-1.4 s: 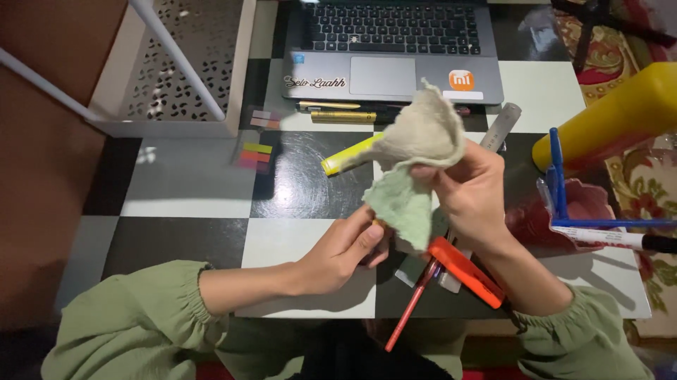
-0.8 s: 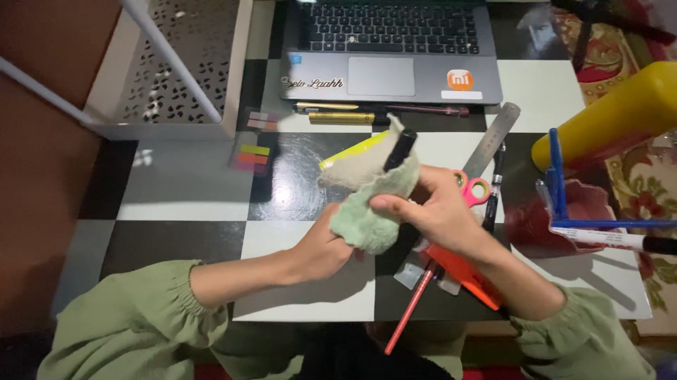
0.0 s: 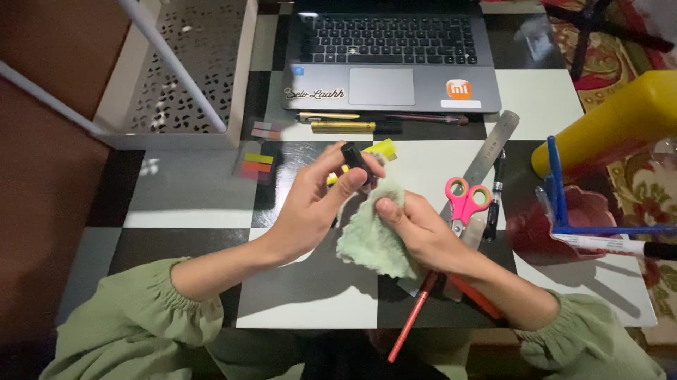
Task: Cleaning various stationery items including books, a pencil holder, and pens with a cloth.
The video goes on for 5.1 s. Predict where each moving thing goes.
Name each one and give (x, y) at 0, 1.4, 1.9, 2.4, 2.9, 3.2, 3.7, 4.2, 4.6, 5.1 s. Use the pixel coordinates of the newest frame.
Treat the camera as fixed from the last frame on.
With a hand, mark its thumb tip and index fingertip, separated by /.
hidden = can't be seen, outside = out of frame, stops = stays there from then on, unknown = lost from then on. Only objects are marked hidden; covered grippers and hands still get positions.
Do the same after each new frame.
light green cleaning cloth: (376, 232) (368, 238) (399, 180) (398, 174) (398, 188) (400, 179) (420, 163) (427, 160) (404, 174) (416, 152)
yellow-orange marker with black cap: (364, 175) (338, 150) (441, 127) (440, 156) (410, 165) (409, 159) (410, 180) (416, 177) (395, 178) (393, 233)
left hand: (360, 171)/(372, 168) (335, 146)/(353, 160) (360, 210)/(359, 188) (363, 218)/(381, 178) (377, 238)/(395, 252) (386, 245)/(395, 257) (394, 241)/(386, 238) (382, 225)/(386, 252) (377, 220)/(384, 234) (400, 254)/(407, 249)
right hand: (384, 203)/(366, 213) (377, 229)/(370, 232) (419, 172)/(399, 169) (403, 184)/(397, 173) (416, 183)/(396, 183) (418, 171)/(406, 175) (429, 162)/(423, 144) (452, 141)/(422, 142) (397, 179)/(396, 158) (437, 136)/(431, 137)

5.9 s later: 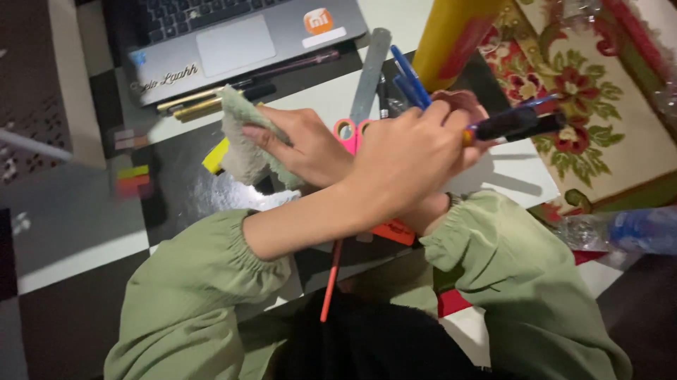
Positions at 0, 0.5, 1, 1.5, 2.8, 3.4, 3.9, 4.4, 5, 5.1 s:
light green cleaning cloth: (254, 142) (251, 150) (289, 68) (306, 87) (260, 137) (252, 144) (258, 161) (255, 167) (256, 158) (261, 172)
yellow-orange marker with black cap: (465, 136) (453, 155) stops
gold marker with black cap: (217, 107) (217, 107) (217, 107) (217, 102) hidden hidden hidden (274, 214) (264, 199) (265, 162)
left hand: (479, 144)/(448, 132) (456, 166)/(434, 151) (336, 175)/(348, 143) (195, 120)/(199, 101) (250, 185)/(255, 160) (251, 184)/(276, 175) (265, 200)/(277, 173) (275, 214)/(288, 219) (261, 199)/(279, 191) (259, 195)/(274, 194)
right hand: (248, 135)/(243, 117) (242, 141)/(242, 128) (330, 22)/(309, 38) (334, 31)/(304, 22) (271, 125)/(271, 121) (260, 119)/(251, 105) (259, 128)/(255, 123) (256, 133)/(251, 125) (259, 117)/(252, 119) (261, 131)/(262, 139)

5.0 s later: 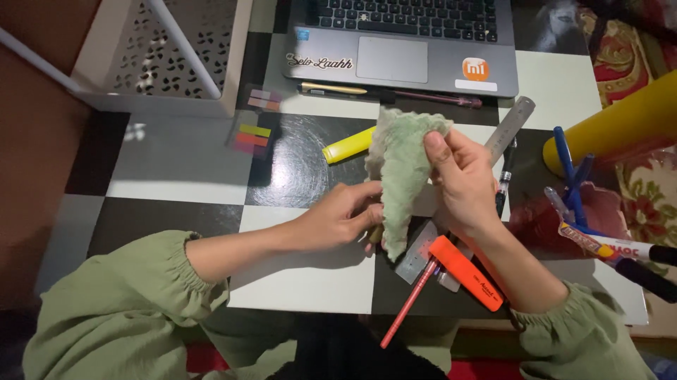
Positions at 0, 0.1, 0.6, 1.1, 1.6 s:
light green cleaning cloth: (402, 171) (393, 183) (388, 195) (388, 205) (382, 204)
gold marker with black cap: (385, 209) (400, 176) (392, 175) (375, 165) (374, 165)
left hand: (390, 209)/(404, 209) (388, 204)/(396, 209) (379, 208)/(382, 201) (363, 159)/(379, 148) (363, 158)/(394, 156)
right hand: (434, 139)/(413, 136) (420, 150)/(403, 154) (396, 177)/(386, 162) (388, 180)/(373, 157) (387, 178)/(371, 182)

